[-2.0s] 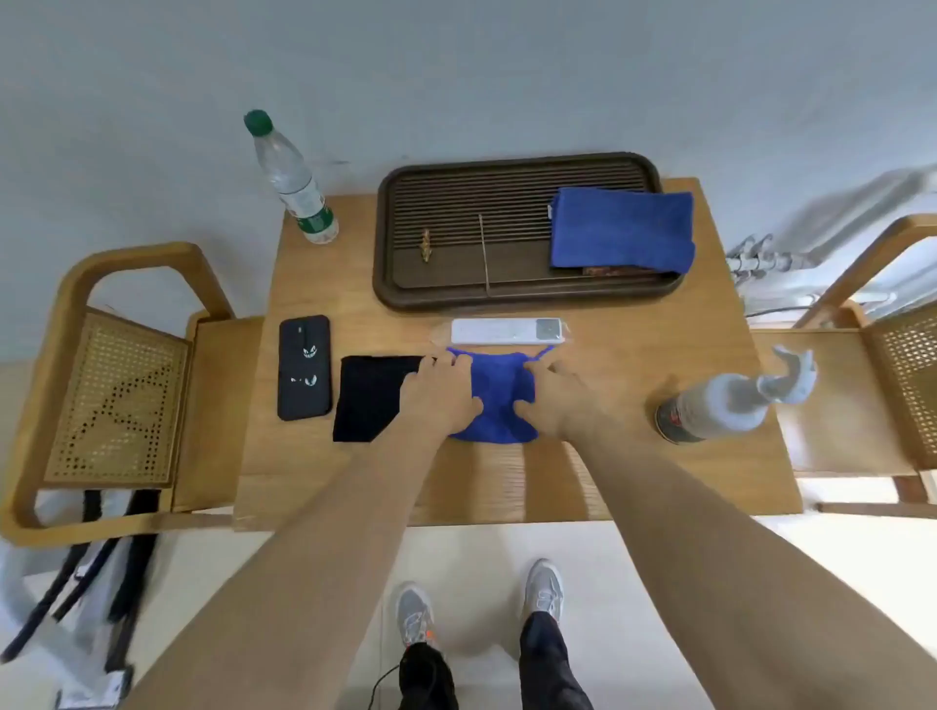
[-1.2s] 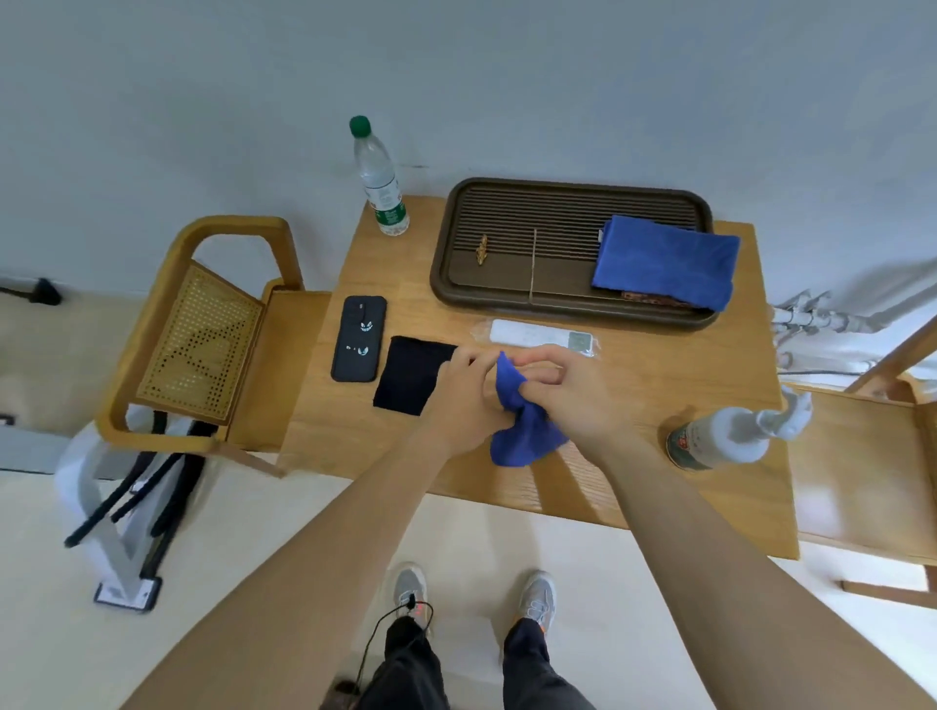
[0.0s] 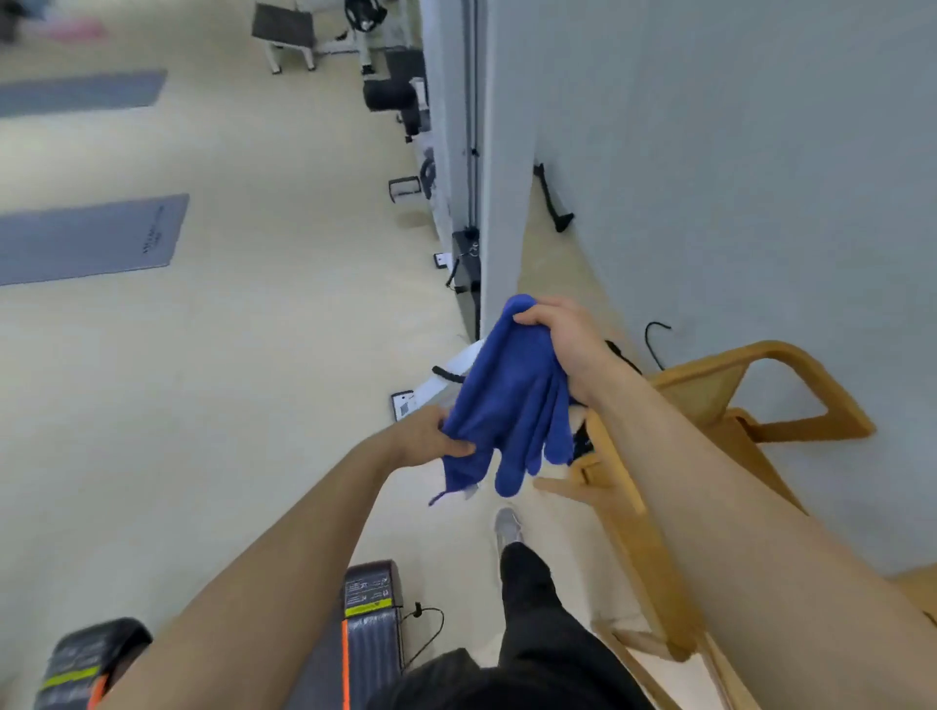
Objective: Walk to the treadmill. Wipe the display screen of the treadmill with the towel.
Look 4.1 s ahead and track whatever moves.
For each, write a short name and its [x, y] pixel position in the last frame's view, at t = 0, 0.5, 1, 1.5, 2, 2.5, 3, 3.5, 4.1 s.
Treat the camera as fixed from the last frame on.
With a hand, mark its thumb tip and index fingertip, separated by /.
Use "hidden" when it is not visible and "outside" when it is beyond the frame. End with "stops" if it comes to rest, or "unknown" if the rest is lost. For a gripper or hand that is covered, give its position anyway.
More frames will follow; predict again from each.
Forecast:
blue microfiber towel: [509, 395] [261, 322] [16, 449] outside outside hidden hidden hidden hidden
left hand: [471, 446]/[467, 446] [202, 339]/[206, 358] outside outside outside unknown
right hand: [514, 318]/[505, 320] [274, 260]/[276, 268] outside outside unknown

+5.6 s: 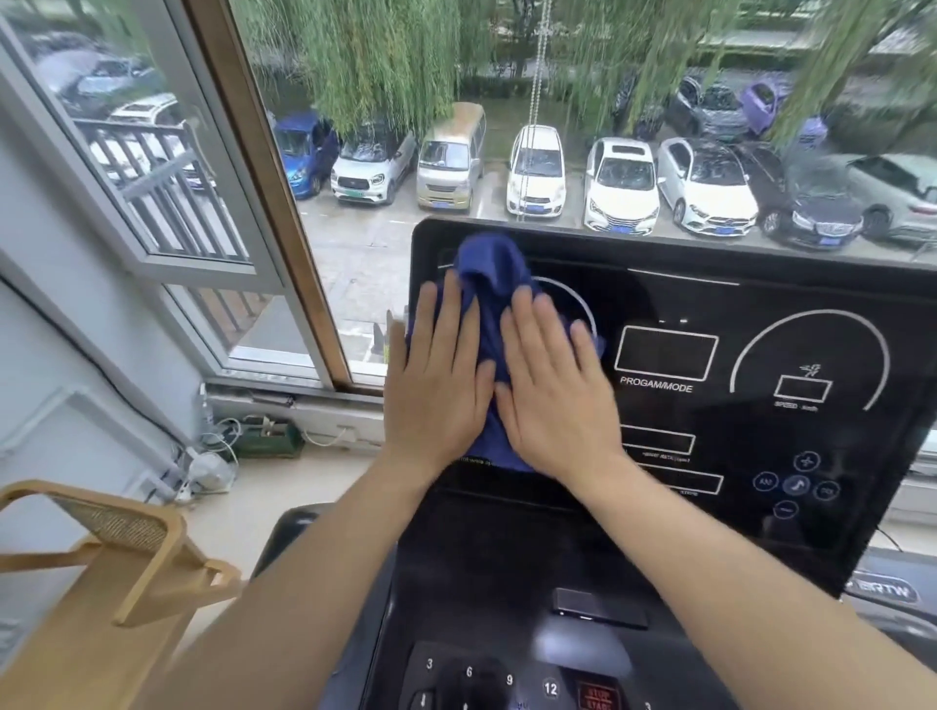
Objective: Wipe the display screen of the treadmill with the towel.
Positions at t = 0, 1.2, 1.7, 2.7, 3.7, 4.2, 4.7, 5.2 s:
blue microfiber towel: [493, 344] [524, 443] [650, 383] [771, 310] [885, 304] [868, 362] [496, 290] [663, 295]
left hand: [481, 357]/[460, 293] [507, 458]/[496, 400] [630, 398]/[631, 329] [745, 323]/[742, 242] [861, 310]/[886, 229] [840, 369]/[866, 303] [478, 306]/[469, 249] [655, 313]/[646, 241]
right hand: [504, 375]/[517, 306] [539, 460]/[553, 395] [649, 406]/[697, 342] [775, 323]/[850, 247] [870, 329]/outside [853, 365]/outside [498, 299]/[541, 225] [667, 310]/[713, 232]

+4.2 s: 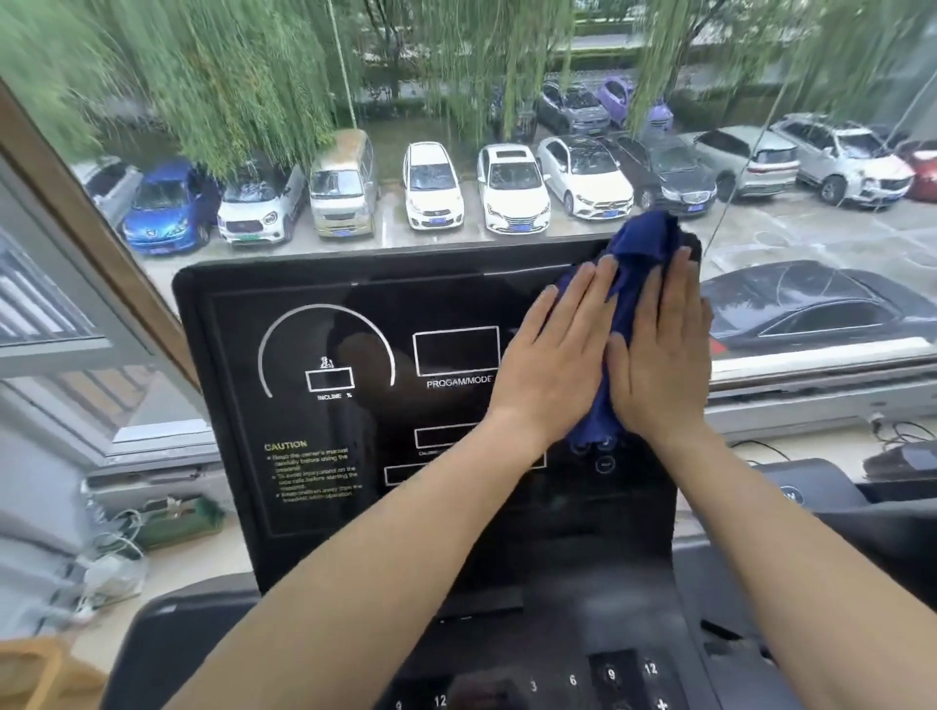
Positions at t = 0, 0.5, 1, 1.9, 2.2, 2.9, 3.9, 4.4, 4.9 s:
blue microfiber towel: [621, 322] [278, 326] [437, 299] [309, 396] [274, 488] [470, 449] [270, 458] [599, 420] [530, 540]
left hand: [597, 334]/[601, 273] [263, 345]/[238, 291] [435, 317]/[403, 254] [307, 412]/[290, 357] [283, 509]/[251, 456] [468, 474]/[441, 417] [284, 486]/[248, 428] [601, 440]/[599, 379] [496, 560]/[509, 542]
right hand: [616, 327]/[662, 266] [283, 334]/[304, 255] [447, 312]/[464, 235] [313, 406]/[320, 334] [284, 503]/[269, 436] [484, 464]/[484, 401] [294, 488]/[282, 419] [616, 430]/[641, 371] [562, 552]/[571, 534]

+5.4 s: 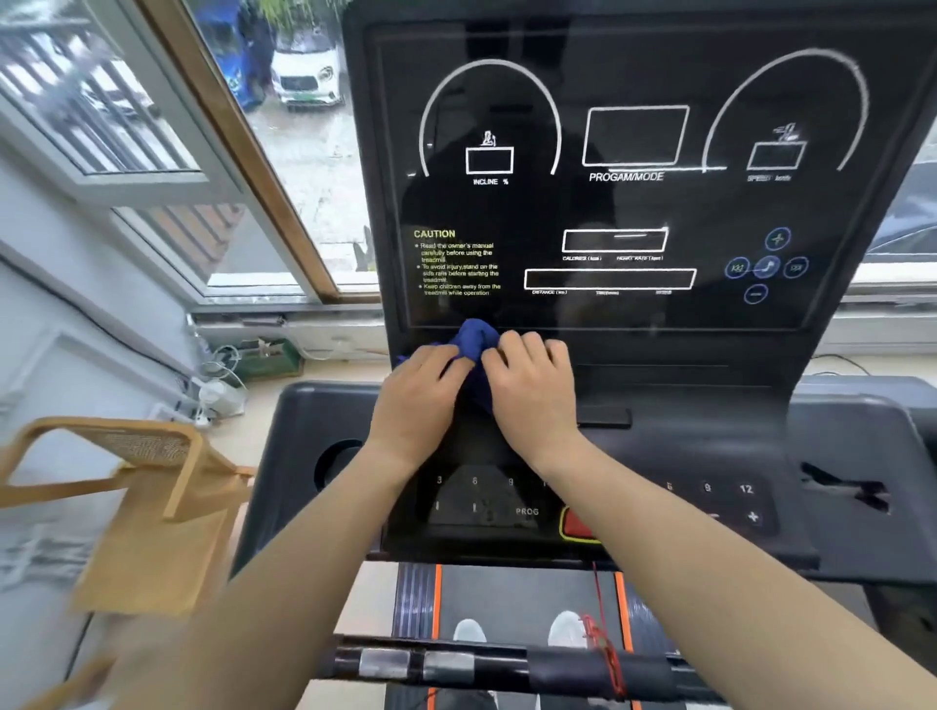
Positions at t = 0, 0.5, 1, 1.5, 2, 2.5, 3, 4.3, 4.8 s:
blue microfiber towel: [474, 363] [623, 395] [699, 393] [466, 386] [426, 410] [580, 394] [781, 374] [457, 431] [445, 439]
left hand: [451, 371]/[462, 360] [591, 366]/[599, 358] [666, 368]/[667, 371] [433, 380]/[445, 362] [397, 384]/[402, 375] [547, 364]/[556, 357] [734, 383]/[750, 377] [436, 443]/[437, 415] [436, 473]/[433, 435]
right hand: [509, 356]/[503, 367] [666, 352]/[656, 365] [731, 363]/[725, 369] [484, 355]/[486, 368] [447, 367]/[447, 379] [638, 340]/[623, 355] [786, 387]/[784, 371] [497, 450]/[470, 424] [454, 494]/[456, 431]

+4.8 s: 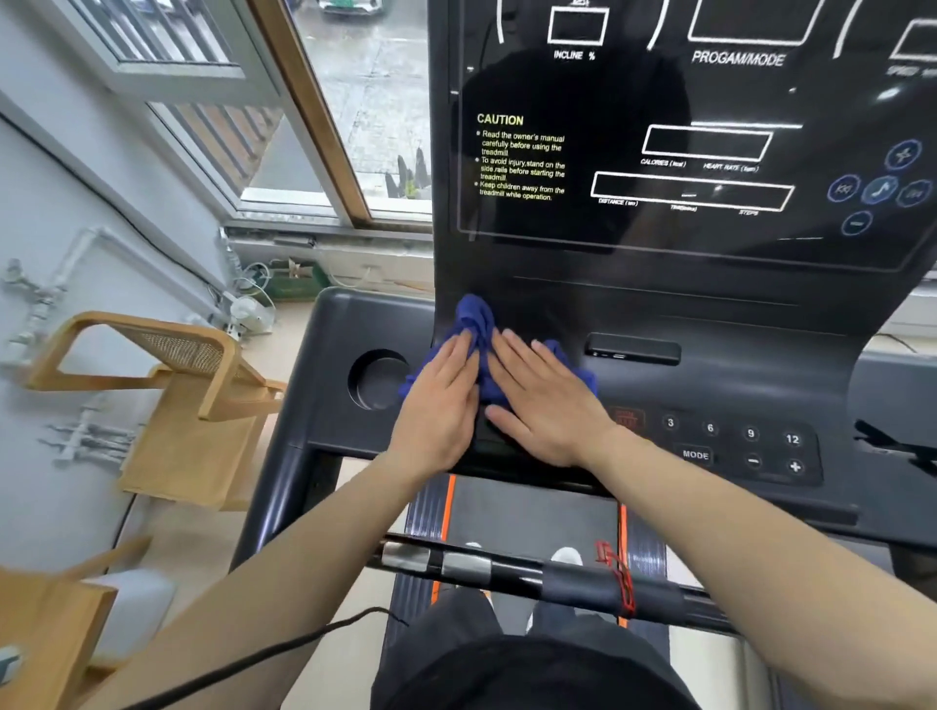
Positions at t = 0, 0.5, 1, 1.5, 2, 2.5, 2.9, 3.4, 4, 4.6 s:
blue microfiber towel: [483, 356] [485, 357] [516, 388] [712, 418] [747, 415] [784, 426] [794, 458] [773, 422] [797, 379] [515, 355]
left hand: [471, 389]/[470, 352] [474, 392]/[475, 345] [509, 425]/[503, 384] [691, 455]/[689, 410] [750, 449]/[731, 399] [775, 472]/[774, 422] [798, 457]/[803, 425] [742, 473]/[756, 416] [761, 420]/[764, 373] [505, 416]/[488, 385]
right hand: [488, 409]/[494, 351] [483, 403]/[501, 347] [519, 435]/[529, 372] [704, 454]/[723, 397] [749, 453]/[760, 400] [781, 469]/[791, 417] [772, 485]/[777, 435] [761, 469]/[775, 408] [758, 426]/[770, 379] [523, 404]/[503, 355]

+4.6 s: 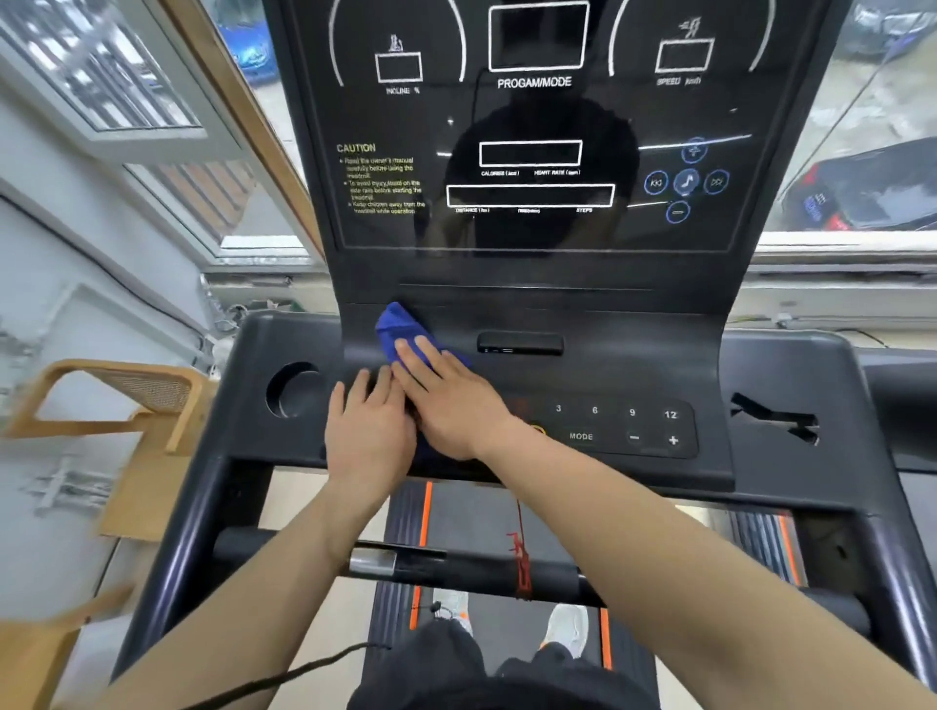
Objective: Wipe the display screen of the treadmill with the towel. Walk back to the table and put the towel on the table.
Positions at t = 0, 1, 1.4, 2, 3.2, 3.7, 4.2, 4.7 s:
blue microfiber towel: [410, 356] [690, 400] [421, 389] [492, 404] [359, 416] [434, 534] [392, 605] outside
left hand: [398, 411]/[392, 386] [661, 450]/[652, 445] [409, 421]/[412, 417] [490, 457]/[491, 449] [339, 458]/[347, 455] [410, 499]/[428, 509] [379, 558]/[386, 536] outside/[242, 682]
right hand: [417, 400]/[399, 356] [681, 459]/[687, 425] [428, 426]/[420, 389] [518, 462]/[507, 423] [369, 451]/[347, 414] [454, 532]/[435, 500] [399, 589]/[419, 571] [196, 668]/outside

